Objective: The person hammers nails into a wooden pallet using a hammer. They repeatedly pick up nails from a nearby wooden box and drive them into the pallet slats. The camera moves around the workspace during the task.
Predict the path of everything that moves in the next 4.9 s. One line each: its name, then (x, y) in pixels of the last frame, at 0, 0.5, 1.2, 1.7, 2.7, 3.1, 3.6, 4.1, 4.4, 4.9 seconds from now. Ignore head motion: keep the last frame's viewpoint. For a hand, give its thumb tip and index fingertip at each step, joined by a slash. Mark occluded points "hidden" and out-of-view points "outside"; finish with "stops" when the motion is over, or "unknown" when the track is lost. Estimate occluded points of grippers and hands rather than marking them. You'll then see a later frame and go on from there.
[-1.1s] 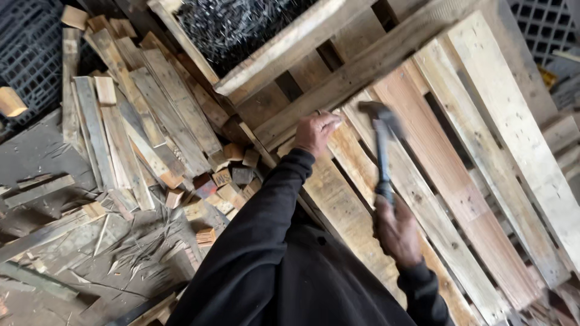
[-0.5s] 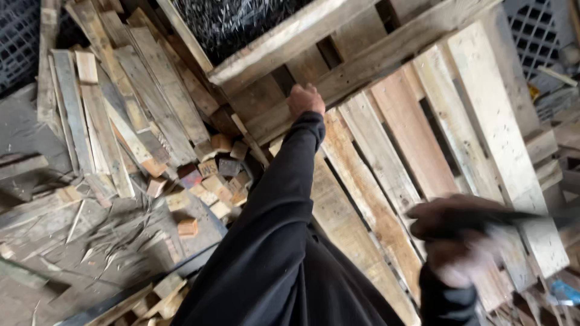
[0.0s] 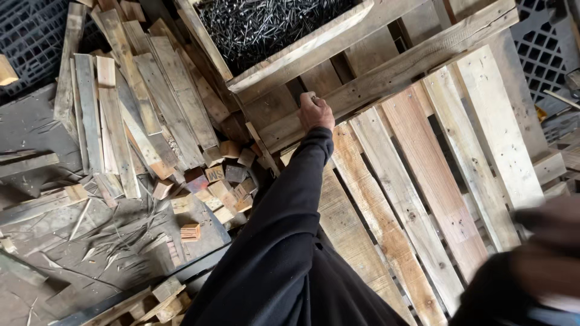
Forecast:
claw hammer: (502, 225) (493, 211) (366, 196) (365, 173) (367, 166) (406, 196) (364, 167) (350, 205) (369, 197) (354, 196)
small bunch of dark nails: hidden hidden (317, 137) (320, 138) (288, 110) (286, 108) (280, 149) (290, 160) (301, 159) (282, 166)
left hand: (315, 92)/(314, 91) (310, 83)/(312, 89) (324, 133)/(323, 130) (331, 137)/(329, 131) (289, 99)/(286, 96) (290, 98)/(287, 103) (279, 136)/(278, 141) (302, 156)/(300, 153) (310, 155)/(307, 151) (295, 163)/(290, 156)
right hand: (530, 243)/(520, 225) (450, 237)/(428, 220) (366, 226)/(364, 231) (363, 211)/(361, 216) (371, 198)/(369, 209) (381, 191)/(382, 195) (360, 197)/(367, 206) (353, 237)/(353, 242) (370, 245)/(364, 236) (359, 237)/(357, 239)

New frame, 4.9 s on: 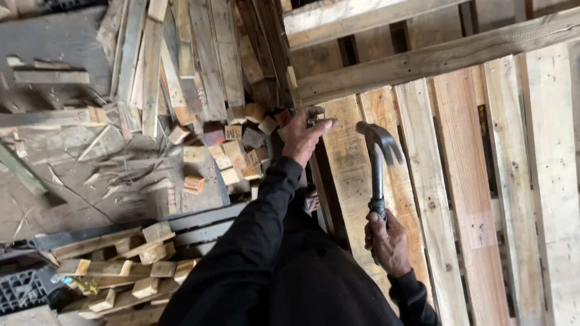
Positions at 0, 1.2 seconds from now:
claw hammer: (377, 174) (381, 155)
left hand: (328, 121)/(324, 113) (309, 116)/(312, 124)
right hand: (373, 215)/(368, 220) (390, 194)/(383, 202)

